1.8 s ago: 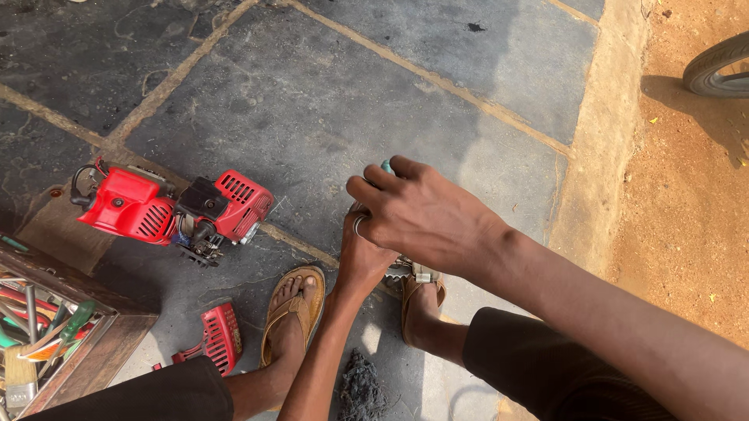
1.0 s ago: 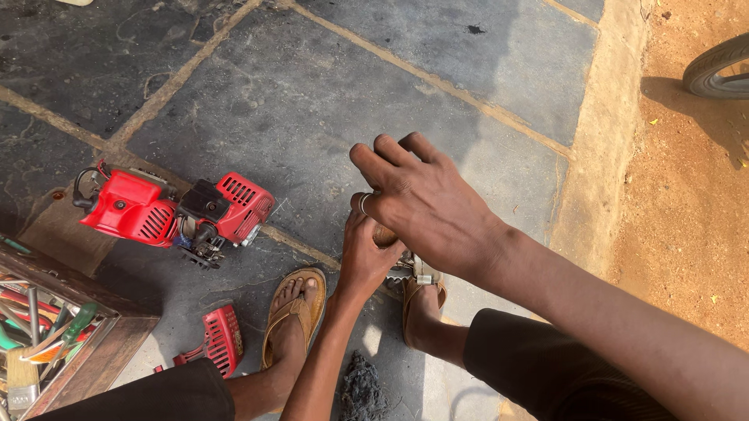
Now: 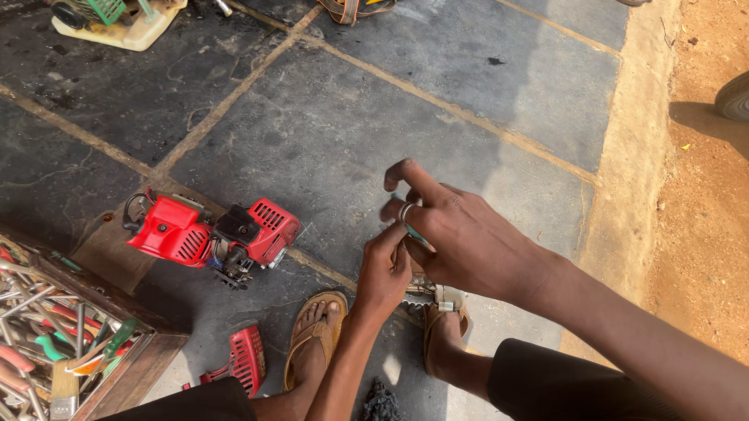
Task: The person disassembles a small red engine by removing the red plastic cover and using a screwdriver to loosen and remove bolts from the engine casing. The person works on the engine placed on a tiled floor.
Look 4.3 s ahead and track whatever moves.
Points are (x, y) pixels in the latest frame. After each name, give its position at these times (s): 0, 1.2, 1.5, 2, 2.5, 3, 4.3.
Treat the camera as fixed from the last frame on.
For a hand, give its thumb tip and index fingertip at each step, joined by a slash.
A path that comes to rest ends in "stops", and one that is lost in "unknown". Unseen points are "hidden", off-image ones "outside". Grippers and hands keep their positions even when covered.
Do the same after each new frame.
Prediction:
teal T-handle wrench: (411, 229) (395, 228) (401, 228) (392, 235) (392, 244) (390, 235) (384, 250)
left hand: (413, 243)/(419, 225) (414, 236)/(415, 224) (413, 240)/(421, 232) (423, 238)/(413, 228) (409, 250)/(423, 232) (423, 240)/(416, 222) (406, 252)/(399, 229)
right hand: (417, 248)/(405, 227) (403, 226)/(395, 186) (397, 226)/(402, 187) (405, 208)/(408, 178) (409, 207)/(409, 174) (403, 225)/(398, 180) (398, 224)/(382, 223)

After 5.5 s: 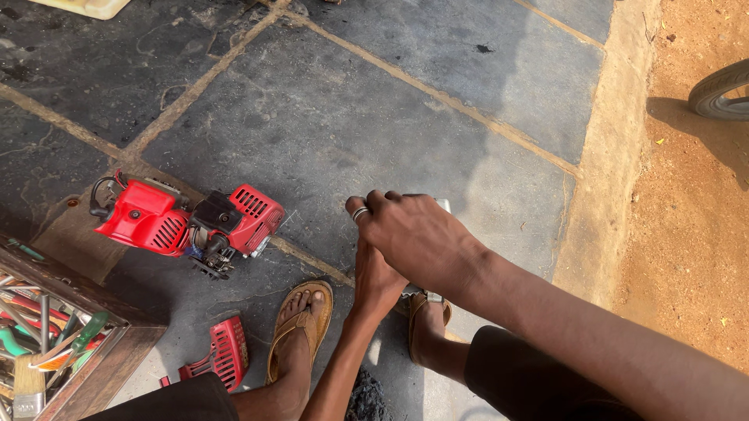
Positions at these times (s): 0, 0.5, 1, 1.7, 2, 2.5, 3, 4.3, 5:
teal T-handle wrench: hidden hidden hidden hidden (358, 224) (366, 208) (374, 192) (370, 209) (359, 229)
left hand: (425, 254)/(390, 213) (426, 255)/(395, 224) (425, 254)/(395, 224) (401, 269)/(413, 239) (422, 258)/(402, 225) (429, 255)/(379, 220) (427, 247)/(404, 215) (385, 219)/(383, 209) (392, 223)/(384, 217)
right hand: (394, 234)/(360, 207) (381, 233)/(346, 213) (341, 227)/(357, 226) (349, 230)/(362, 229) (351, 234)/(368, 227) (369, 218)/(365, 170) (396, 217)/(386, 200) (408, 253)/(405, 235) (379, 225)/(363, 212)

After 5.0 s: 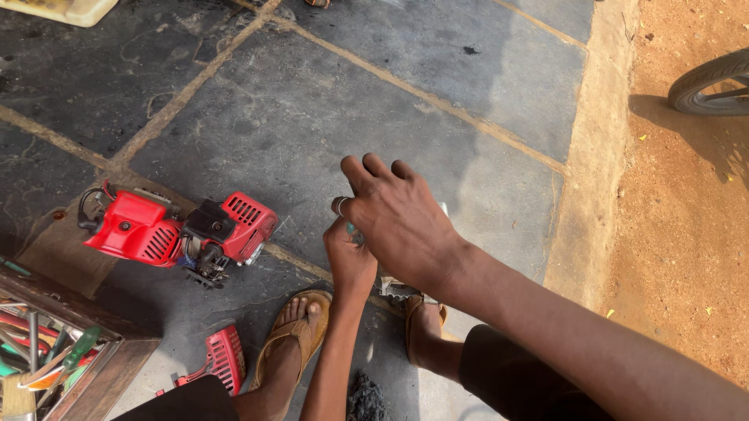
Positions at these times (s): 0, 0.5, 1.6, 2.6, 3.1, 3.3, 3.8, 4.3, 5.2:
teal T-handle wrench: (352, 229) (357, 207) (357, 239) (361, 202) (369, 221) (360, 219) (358, 211) (361, 213) (364, 197)
left hand: (385, 222)/(377, 217) (368, 221)/(370, 227) (379, 224)/(375, 232) (376, 229)/(373, 234) (382, 225)/(384, 230) (375, 224)/(372, 234) (379, 221)/(373, 208) (381, 225)/(389, 215) (367, 217)/(370, 215)
right hand: (372, 225)/(356, 212) (362, 198)/(349, 174) (371, 227)/(355, 212) (366, 228)/(398, 218) (373, 218)/(361, 212) (370, 216)/(342, 188) (398, 191)/(359, 167) (413, 198)/(378, 167) (361, 213)/(397, 199)

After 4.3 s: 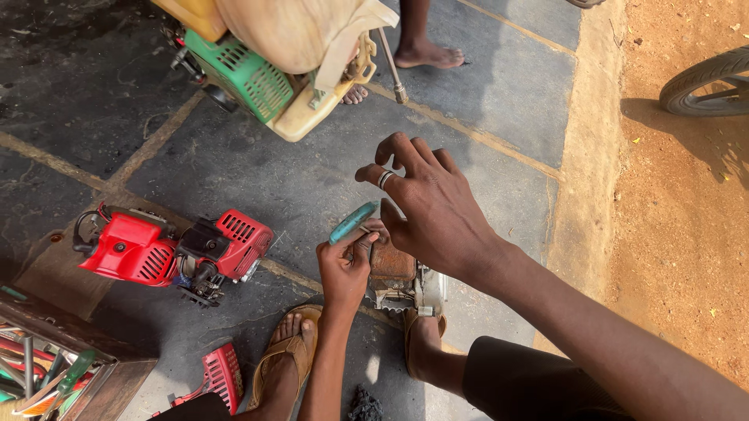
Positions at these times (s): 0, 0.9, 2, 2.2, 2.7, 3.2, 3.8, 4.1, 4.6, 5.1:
teal T-handle wrench: (352, 223) (354, 208) (356, 222) (363, 224) (349, 223) (347, 223) (353, 222) (346, 230) (352, 224) (343, 228)
left hand: (373, 235)/(380, 225) (359, 228)/(362, 226) (375, 235)/(369, 221) (383, 235)/(378, 217) (373, 232)/(377, 222) (377, 230)/(369, 223) (374, 233)/(371, 216) (374, 235)/(370, 224) (372, 232)/(370, 221) (369, 237)/(371, 221)
right hand: (400, 209)/(364, 179) (349, 225)/(385, 210) (369, 292)/(340, 256) (397, 419)/(381, 402) (421, 306)/(420, 291) (389, 236)/(385, 222) (390, 227)/(390, 202) (389, 230)/(391, 207) (397, 231)/(391, 207) (403, 225)/(395, 203)

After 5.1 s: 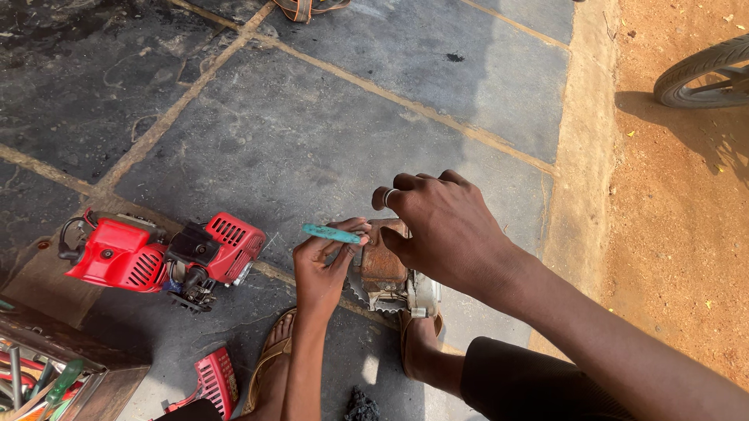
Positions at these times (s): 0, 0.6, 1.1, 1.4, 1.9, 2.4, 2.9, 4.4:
teal T-handle wrench: (332, 235) (326, 233) (336, 238) (329, 233) (330, 240) (318, 238) (265, 236) (192, 232)
rusty metal muffler: (383, 255) (383, 255) (384, 265) (381, 267) (392, 263) (391, 266) (411, 219) (381, 250)
left hand: (359, 243)/(361, 227) (362, 239)/(358, 225) (358, 244)/(366, 229) (362, 241)/(362, 231) (366, 245)/(365, 239) (365, 239)/(356, 241) (312, 245)/(319, 234) (239, 246)/(236, 237)
right hand: (391, 232)/(383, 209) (396, 273)/(373, 200) (393, 291)/(378, 216) (391, 293)/(380, 217) (395, 292)/(374, 219) (392, 297)/(373, 220) (406, 259)/(403, 174) (393, 296)/(370, 215)

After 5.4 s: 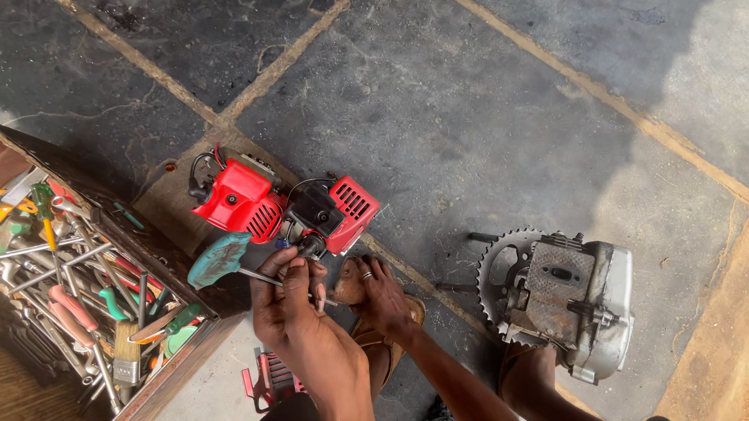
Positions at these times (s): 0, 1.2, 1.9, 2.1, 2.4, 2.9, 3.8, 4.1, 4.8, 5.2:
teal T-handle wrench: (228, 263) (647, 230) (601, 261) (598, 301) (603, 308) (623, 300) (633, 255) (714, 252) (576, 334) (585, 318)
bare metal engine block: (572, 302) (572, 302) (529, 291) (535, 293) (543, 289) (546, 272) (584, 301) (584, 314) (586, 302) (579, 293)
left hand: (298, 263)/(293, 253) (509, 317)/(473, 255) (510, 333)/(488, 283) (516, 330)/(495, 281) (518, 331)/(492, 279) (504, 290)/(495, 246) (506, 303)/(567, 271) (521, 298)/(587, 282) (521, 319)/(576, 297) (526, 298)/(568, 286)
right hand: (354, 312)/(358, 256) (663, 244)/(637, 229) (587, 264)/(574, 278) (593, 275)/(567, 262) (596, 255)/(572, 260) (586, 274)/(575, 239) (638, 270)/(632, 243) (699, 270)/(690, 242) (580, 360)/(589, 301) (588, 344)/(586, 307)

